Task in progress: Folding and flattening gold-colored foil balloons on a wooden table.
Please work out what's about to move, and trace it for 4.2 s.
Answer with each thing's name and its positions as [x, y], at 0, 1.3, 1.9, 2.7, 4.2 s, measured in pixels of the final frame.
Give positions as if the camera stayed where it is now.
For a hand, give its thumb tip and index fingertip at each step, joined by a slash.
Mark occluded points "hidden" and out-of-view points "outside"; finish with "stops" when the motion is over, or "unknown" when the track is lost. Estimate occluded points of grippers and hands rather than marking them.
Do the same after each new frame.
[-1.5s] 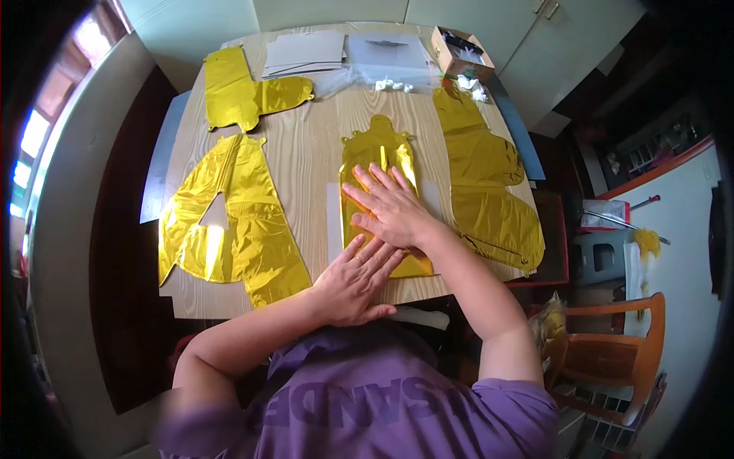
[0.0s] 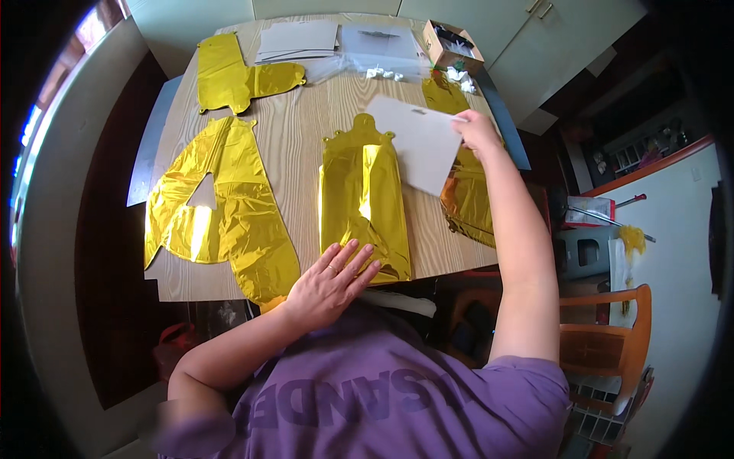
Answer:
gold foil balloon: [364, 207] [364, 208] [368, 220] [374, 278] [383, 290]
grey cardboard sheet: [417, 143] [372, 284] [385, 285] [430, 286] [382, 363]
left hand: [354, 291]/[377, 263] [347, 268]/[350, 217] [366, 290]/[373, 235] [332, 285]/[297, 230] [333, 301]/[350, 279]
right hand: [450, 121]/[451, 120] [374, 284]/[372, 238] [424, 284]/[441, 258] [423, 321]/[414, 301] [427, 313]/[423, 287]

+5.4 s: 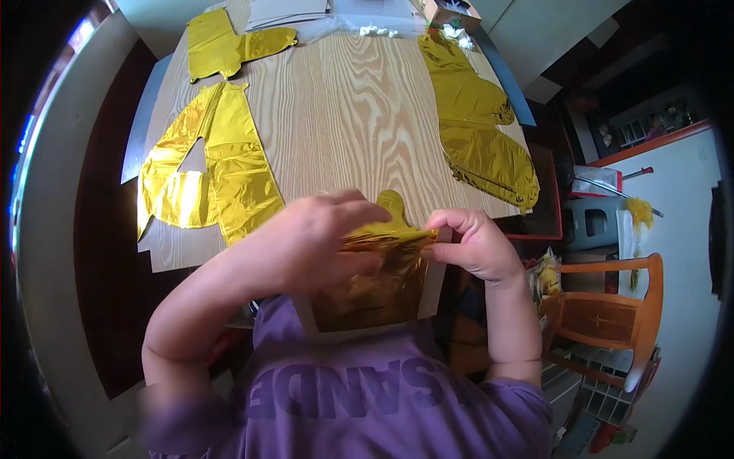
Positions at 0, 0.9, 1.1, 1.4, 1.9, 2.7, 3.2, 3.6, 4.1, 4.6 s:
gold foil balloon: [376, 275] [361, 256] [359, 254] [357, 247] [417, 261] [412, 211] [379, 216] [391, 208] [394, 207] [387, 205]
grey cardboard sheet: [378, 327] [427, 230] [427, 226] [431, 220] [423, 276] [401, 228] [381, 228] [430, 210] stops
left hand: [371, 260]/[380, 221] [379, 194]/[376, 168] [376, 185]/[369, 182] [374, 172]/[347, 191] [446, 154]/[431, 180] [308, 198]/[383, 198] [326, 233]/[319, 225] [388, 222]/[388, 168] stops
right hand: [420, 252]/[417, 235] [424, 280]/[424, 260] [427, 276]/[425, 257] [432, 271]/[432, 249] [508, 287]/[513, 247] [472, 246]/[472, 228] [431, 244]/[435, 231] [428, 241]/[447, 219] [430, 256]/[429, 237] [369, 286]/[370, 238]

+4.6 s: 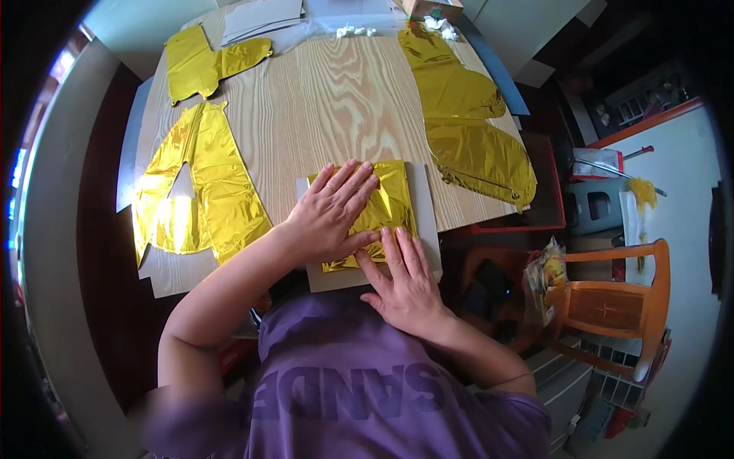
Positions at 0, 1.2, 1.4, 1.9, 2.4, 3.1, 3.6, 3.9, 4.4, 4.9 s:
gold foil balloon: [376, 215] [373, 221] [356, 225] [352, 229] [347, 220] [350, 219] [354, 216] [356, 212] [369, 202] [364, 195]
grey cardboard sheet: [422, 218] [419, 221] [416, 214] [407, 210] [407, 205] [405, 202] [411, 202] [411, 205] [411, 204] [351, 258]
left hand: [374, 234]/[373, 177] [364, 221]/[368, 166] [351, 181]/[353, 157] [387, 188]/[362, 157] [368, 149]/[351, 165] [368, 151]/[341, 155] [375, 149]/[356, 150] [361, 162]/[352, 153] [378, 218]/[360, 154] [371, 211]/[360, 154]
right hand: [365, 297]/[361, 250] [408, 253]/[408, 253] [414, 251]/[413, 249] [408, 250]/[406, 242] [411, 246]/[407, 244] [406, 244]/[407, 237] [410, 245]/[411, 241] [402, 242]/[407, 238] [398, 244]/[405, 243] [361, 199]/[375, 156]

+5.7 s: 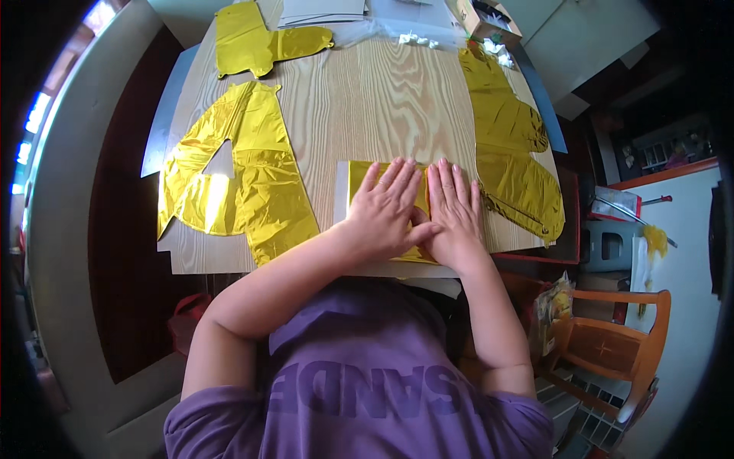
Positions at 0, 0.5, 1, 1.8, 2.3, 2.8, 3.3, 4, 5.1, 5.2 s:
gold foil balloon: [417, 201] [401, 220] [390, 215] [388, 213] [402, 212] [383, 209] [392, 213] [399, 204] [395, 204] [389, 200]
grey cardboard sheet: [396, 270] [396, 270] [396, 270] [396, 270] [396, 270] [396, 270] [396, 270] [405, 253] [402, 130] [389, 146]
left hand: [433, 229]/[416, 169] [407, 243]/[416, 176] [370, 267]/[382, 187] [346, 267]/[370, 180] [394, 228]/[382, 167] [378, 229]/[362, 169] [355, 253]/[372, 194] [355, 223]/[374, 210] [358, 243]/[368, 229] [352, 243]/[360, 226]

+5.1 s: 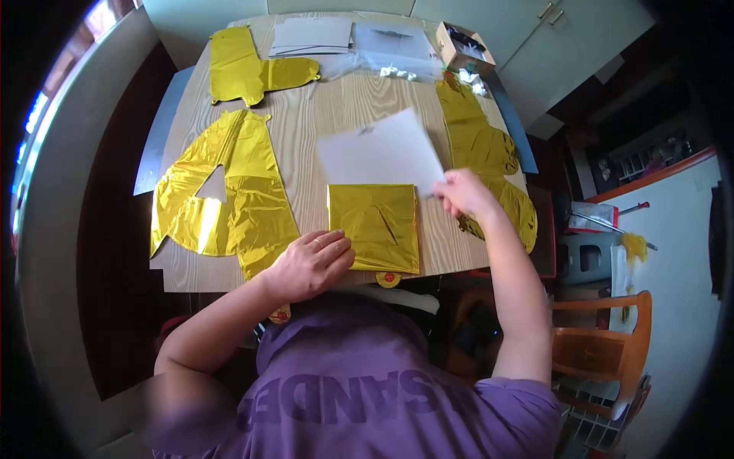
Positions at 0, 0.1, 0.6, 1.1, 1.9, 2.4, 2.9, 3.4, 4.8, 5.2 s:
gold foil balloon: [374, 227] [368, 224] [360, 225] [368, 223] [375, 219] [380, 221] [375, 218] [382, 205] [383, 209] [377, 218]
grey cardboard sheet: [378, 158] [367, 174] [367, 218] [428, 228] stops
small white ribbon bundle: [412, 77] [412, 77] [412, 77] [412, 77] [412, 77] [412, 84] [446, 222] hidden hidden hidden
left hand: [340, 264]/[349, 251] [335, 265]/[342, 248] [321, 259]/[310, 214] [328, 249]/[325, 188] [343, 237]/[356, 221] [348, 250]/[356, 226] [340, 240]/[351, 222] [342, 199]/[346, 191] [342, 233]/[355, 217] [347, 253]/[360, 222]
right hand: [434, 178]/[436, 190] [423, 216]/[432, 231] [404, 180]/[407, 176] [394, 188]/[387, 178] [400, 181]/[392, 173] [413, 87]/[415, 86] [453, 230]/[458, 229] [401, 276]/[402, 240] [411, 207]/[425, 201] [414, 209]/[411, 190]

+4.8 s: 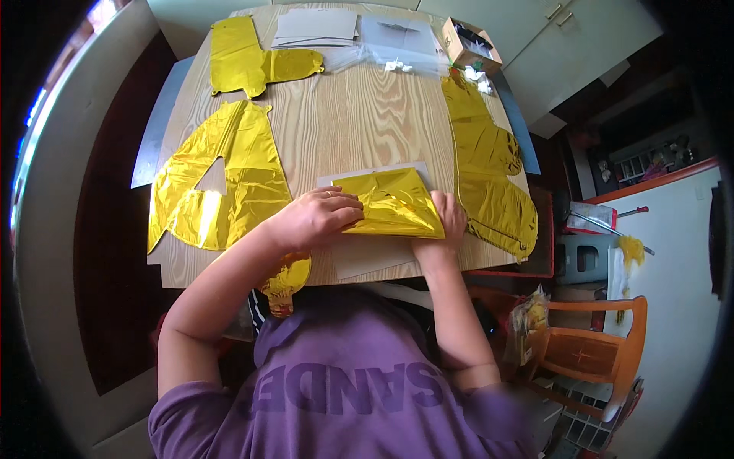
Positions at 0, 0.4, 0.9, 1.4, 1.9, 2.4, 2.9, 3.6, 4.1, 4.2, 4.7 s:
gold foil balloon: [388, 207] [382, 215] [382, 216] [384, 220] [386, 224] [393, 234] [385, 256] [376, 231] [377, 229] [377, 227] [372, 218]
grey cardboard sheet: [374, 250] [374, 250] [374, 250] [374, 250] [374, 250] [374, 250] [374, 250] [434, 198] [434, 194] [434, 190] [421, 179]
left hand: [346, 229]/[359, 214] [350, 249]/[364, 218] [374, 253]/[368, 188] [374, 257]/[365, 186] [399, 229]/[405, 181] [396, 243]/[406, 192] [394, 250]/[408, 202] [395, 171]/[397, 166] [398, 168]/[398, 163] [398, 165]/[396, 161] [383, 156]/[376, 163]
right hand: [416, 205]/[430, 199] [420, 208]/[417, 189] [400, 206]/[403, 175] [407, 207]/[418, 171] [407, 281]/[407, 256] [434, 274]/[429, 280] [414, 280]/[405, 290] [426, 243]/[427, 250] [418, 226]/[416, 232] [417, 222]/[416, 230] [417, 214]/[412, 223]

